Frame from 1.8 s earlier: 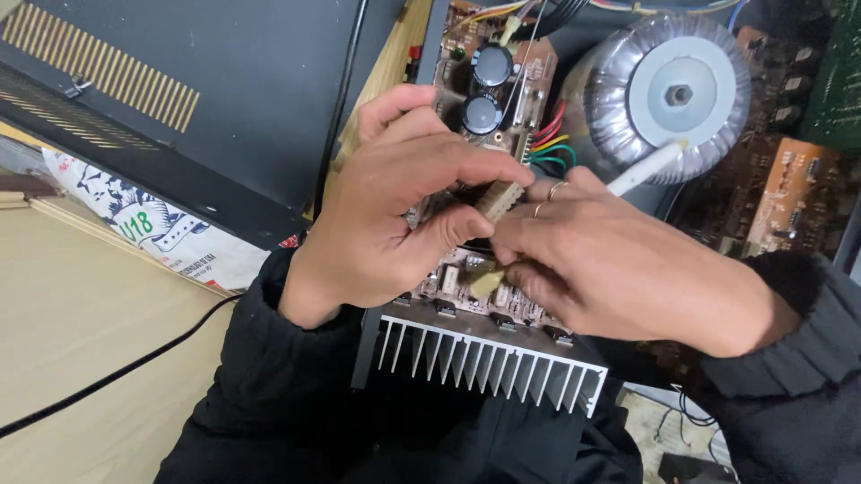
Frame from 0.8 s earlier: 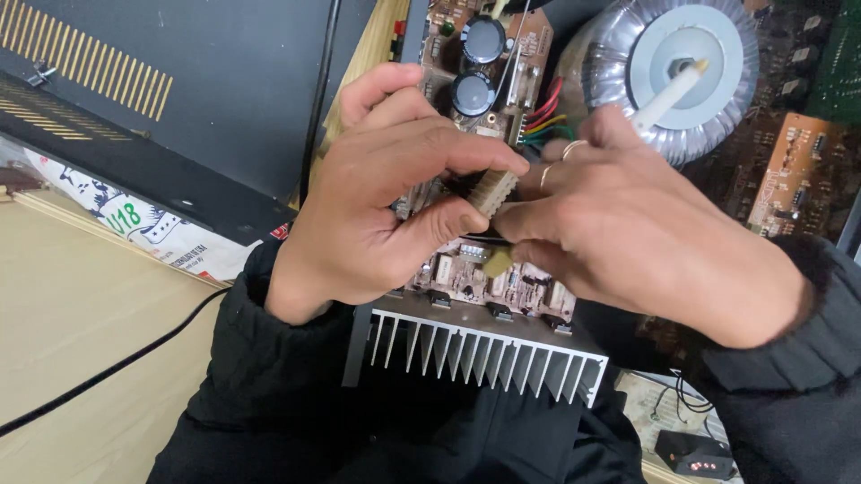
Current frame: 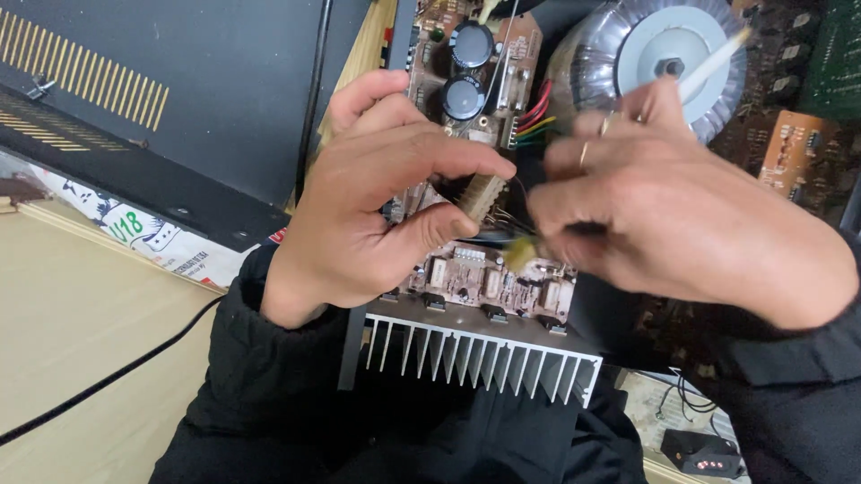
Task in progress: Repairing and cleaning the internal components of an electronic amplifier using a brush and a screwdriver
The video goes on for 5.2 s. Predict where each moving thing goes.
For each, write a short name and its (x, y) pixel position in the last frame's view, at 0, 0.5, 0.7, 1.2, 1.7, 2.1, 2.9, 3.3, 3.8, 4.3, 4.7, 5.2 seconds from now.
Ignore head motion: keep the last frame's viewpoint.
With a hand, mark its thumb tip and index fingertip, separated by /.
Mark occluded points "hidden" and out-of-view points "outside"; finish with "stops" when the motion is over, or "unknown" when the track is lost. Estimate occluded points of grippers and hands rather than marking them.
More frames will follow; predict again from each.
yellow and white toothbrush: (626, 148) (591, 175) (587, 174) (613, 151) (588, 202) (606, 170) (631, 164) (594, 218) (651, 129) (589, 183) (664, 248) (688, 223)
white connector with black ribbon cable: (482, 196) (477, 195) (475, 198) (471, 199) (470, 200) (477, 197) (474, 228) (464, 311) stops
left hand: (490, 229)/(503, 178) (494, 231)/(503, 173) (491, 227)/(501, 179) (488, 230)/(498, 182) (485, 231)/(497, 183) (491, 237)/(503, 182) (464, 275)/(504, 222) (526, 449)/(530, 372) (531, 352)/(488, 365) (535, 357)/(484, 360) (551, 425)/(518, 343) (559, 424)/(517, 349)
right hand: (566, 247)/(579, 246) (524, 274)/(555, 276) (525, 275)/(542, 275) (525, 254)/(540, 238) (538, 284)/(551, 288) (520, 268)/(555, 260) (558, 256)/(586, 262) (548, 306)/(558, 306) (554, 238)/(579, 215) (540, 257)/(547, 266) (594, 328)/(613, 326) (612, 295)/(622, 294)

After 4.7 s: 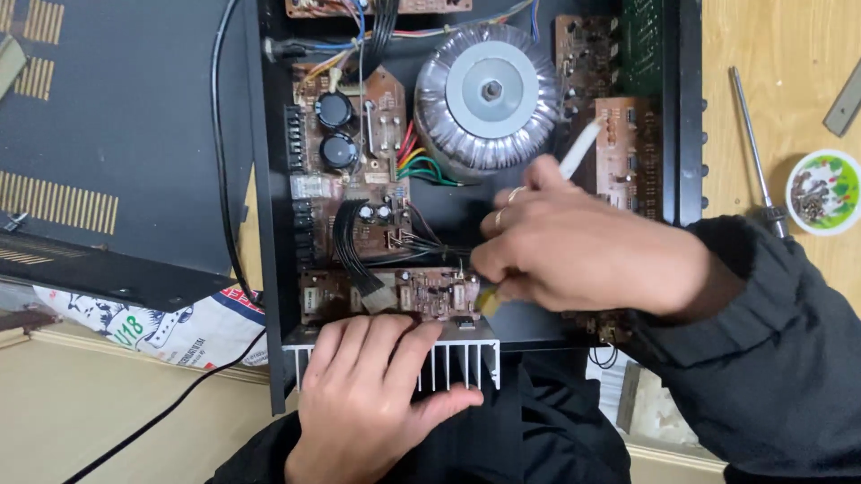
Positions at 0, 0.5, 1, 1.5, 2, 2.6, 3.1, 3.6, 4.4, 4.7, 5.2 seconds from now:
yellow and white toothbrush: (540, 215) (548, 190) (544, 192) (542, 211) (607, 192) hidden hidden outside (392, 166) (383, 189) (376, 191)
left hand: (481, 385)/(434, 321) (489, 383)/(435, 326) (486, 381)/(433, 327) (487, 385)/(434, 331) (487, 398)/(438, 343) (477, 398)/(424, 340) (483, 399)/(430, 340) (468, 414)/(432, 343) (276, 318)/(263, 236) stops
right hand: (509, 296)/(520, 290) (513, 265)/(519, 261) (496, 275)/(512, 260) (497, 275)/(510, 266) (520, 221)/(538, 210) unknown

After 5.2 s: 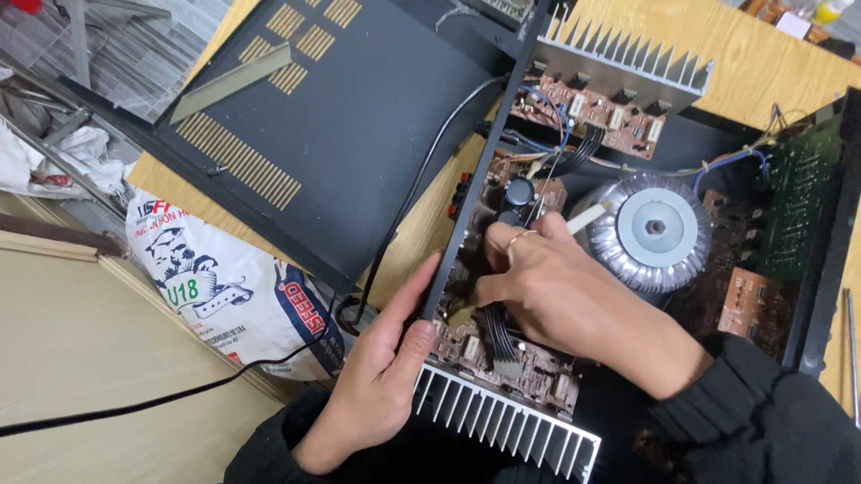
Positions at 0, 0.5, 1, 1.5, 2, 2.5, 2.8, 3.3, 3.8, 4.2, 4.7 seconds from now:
yellow and white toothbrush: (529, 262) (513, 240) (522, 223) (553, 205) (546, 210) (521, 258) (509, 264) (510, 254) (488, 258) (503, 223) (486, 239)
left hand: (429, 330)/(438, 261) (429, 329)/(438, 264) (435, 332)/(440, 268) (433, 335)/(441, 269) (430, 338)/(438, 275) (428, 344)/(437, 279) (426, 367)/(419, 291) (441, 363)/(416, 285) (463, 365)/(419, 273) (477, 368)/(422, 268) (478, 368)/(424, 263)
right hand: (498, 300)/(470, 313) (493, 262)/(471, 256) (489, 262)/(478, 267) (497, 240)/(493, 239) (497, 252)/(488, 246) (487, 282)/(495, 278) (488, 284)/(534, 233) (524, 250)/(549, 227) (502, 250)/(533, 227) (510, 225)/(541, 203) (500, 228)/(527, 203)

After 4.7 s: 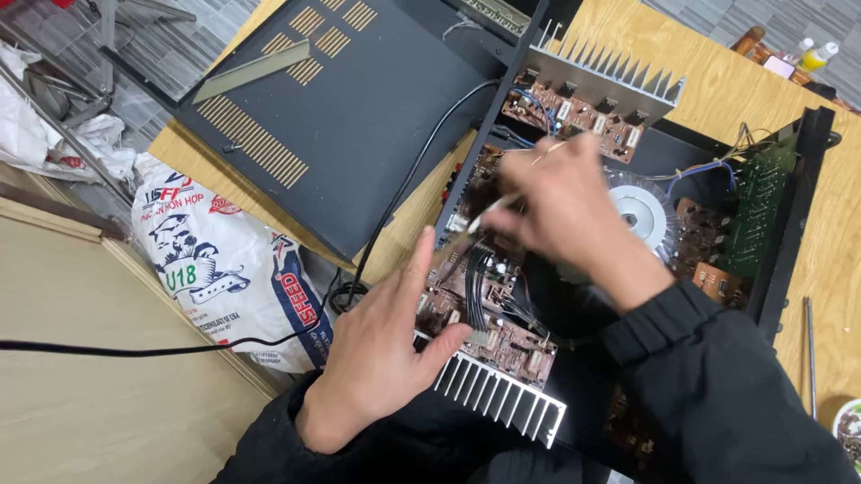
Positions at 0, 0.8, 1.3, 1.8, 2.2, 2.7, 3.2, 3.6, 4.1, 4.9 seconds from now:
yellow and white toothbrush: (478, 225) (473, 231) (493, 210) (489, 209) (489, 209) (477, 227) (488, 216) (487, 217) (476, 233) (496, 208)
left hand: (462, 329)/(422, 229) (462, 340)/(428, 232) (449, 362)/(432, 243) (456, 373)/(432, 242) (453, 369)/(433, 243) stops
right hand: (492, 216)/(516, 193) (478, 227)/(502, 201) (501, 208)/(525, 185) (500, 211)/(524, 182) (494, 210)/(522, 184) (484, 224)/(510, 196) (494, 220)/(519, 193) (492, 223)/(520, 195) (484, 229)/(508, 201) (498, 209)/(527, 182)

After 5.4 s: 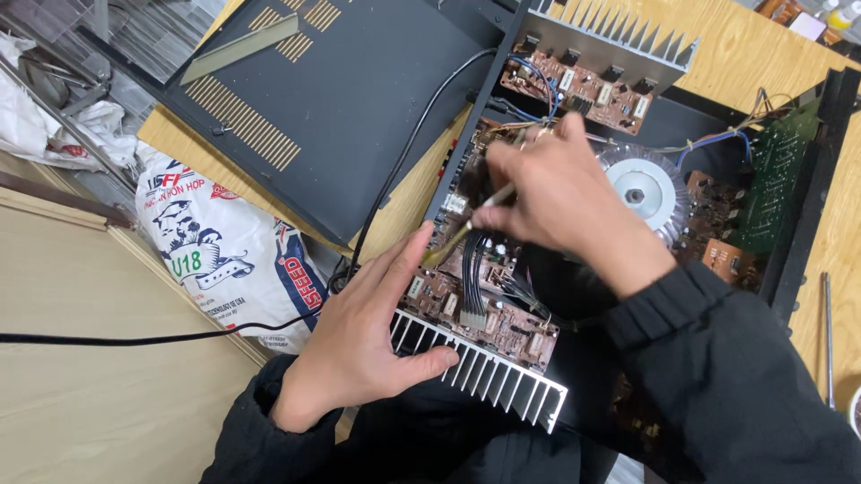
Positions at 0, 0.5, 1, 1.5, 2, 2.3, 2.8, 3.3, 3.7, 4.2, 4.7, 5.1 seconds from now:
yellow and white toothbrush: (472, 222) (494, 185) (473, 215) (488, 191) (483, 208) (484, 217) (482, 227) (481, 225) (487, 216) (531, 187) (518, 212) (522, 198)
right hand: (479, 215)/(508, 182) (498, 185)/(531, 155) (469, 222)/(500, 189) (482, 195)/(516, 165) (483, 214)/(502, 178) (483, 220)/(490, 182) (478, 231)/(493, 195) (486, 220)/(497, 188) (502, 207)/(517, 179) (562, 176)/(597, 171) (534, 208)/(562, 203) (540, 197)/(561, 199)

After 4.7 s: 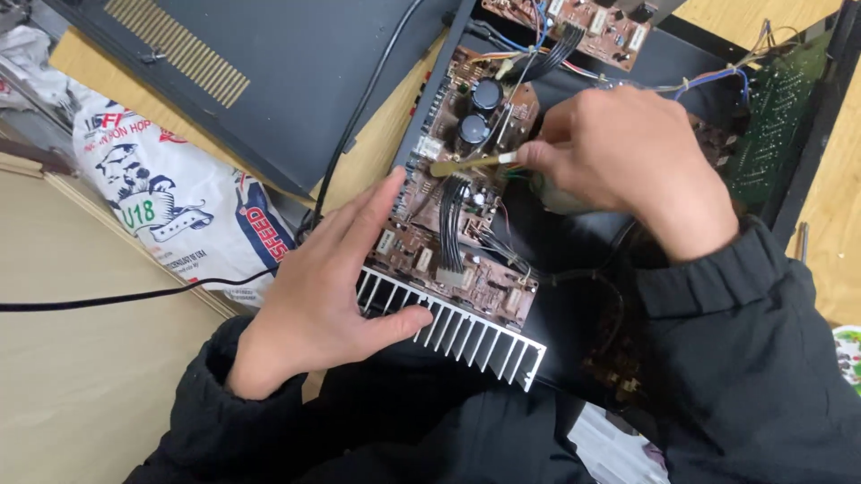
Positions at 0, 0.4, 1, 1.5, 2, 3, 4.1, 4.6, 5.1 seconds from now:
yellow and white toothbrush: (506, 159) (510, 142) (520, 102) (543, 112) (554, 106) (549, 106) (667, 100) (763, 403) (760, 411)
left hand: (420, 317)/(400, 173) (421, 318)/(399, 174) (419, 317)/(399, 174) (420, 318)/(398, 172) (417, 320)/(397, 175) (417, 319)/(396, 172) (425, 343)/(399, 187) (575, 278)/(677, 158) (580, 232)/(697, 133)
right hand: (523, 154)/(554, 149) (530, 142)/(553, 145) (552, 113)/(553, 121) (564, 108)/(582, 98) (561, 106)/(586, 96) (557, 114)/(583, 99) (700, 119)/(704, 112) (761, 412)/(759, 394) (753, 422)/(756, 400)

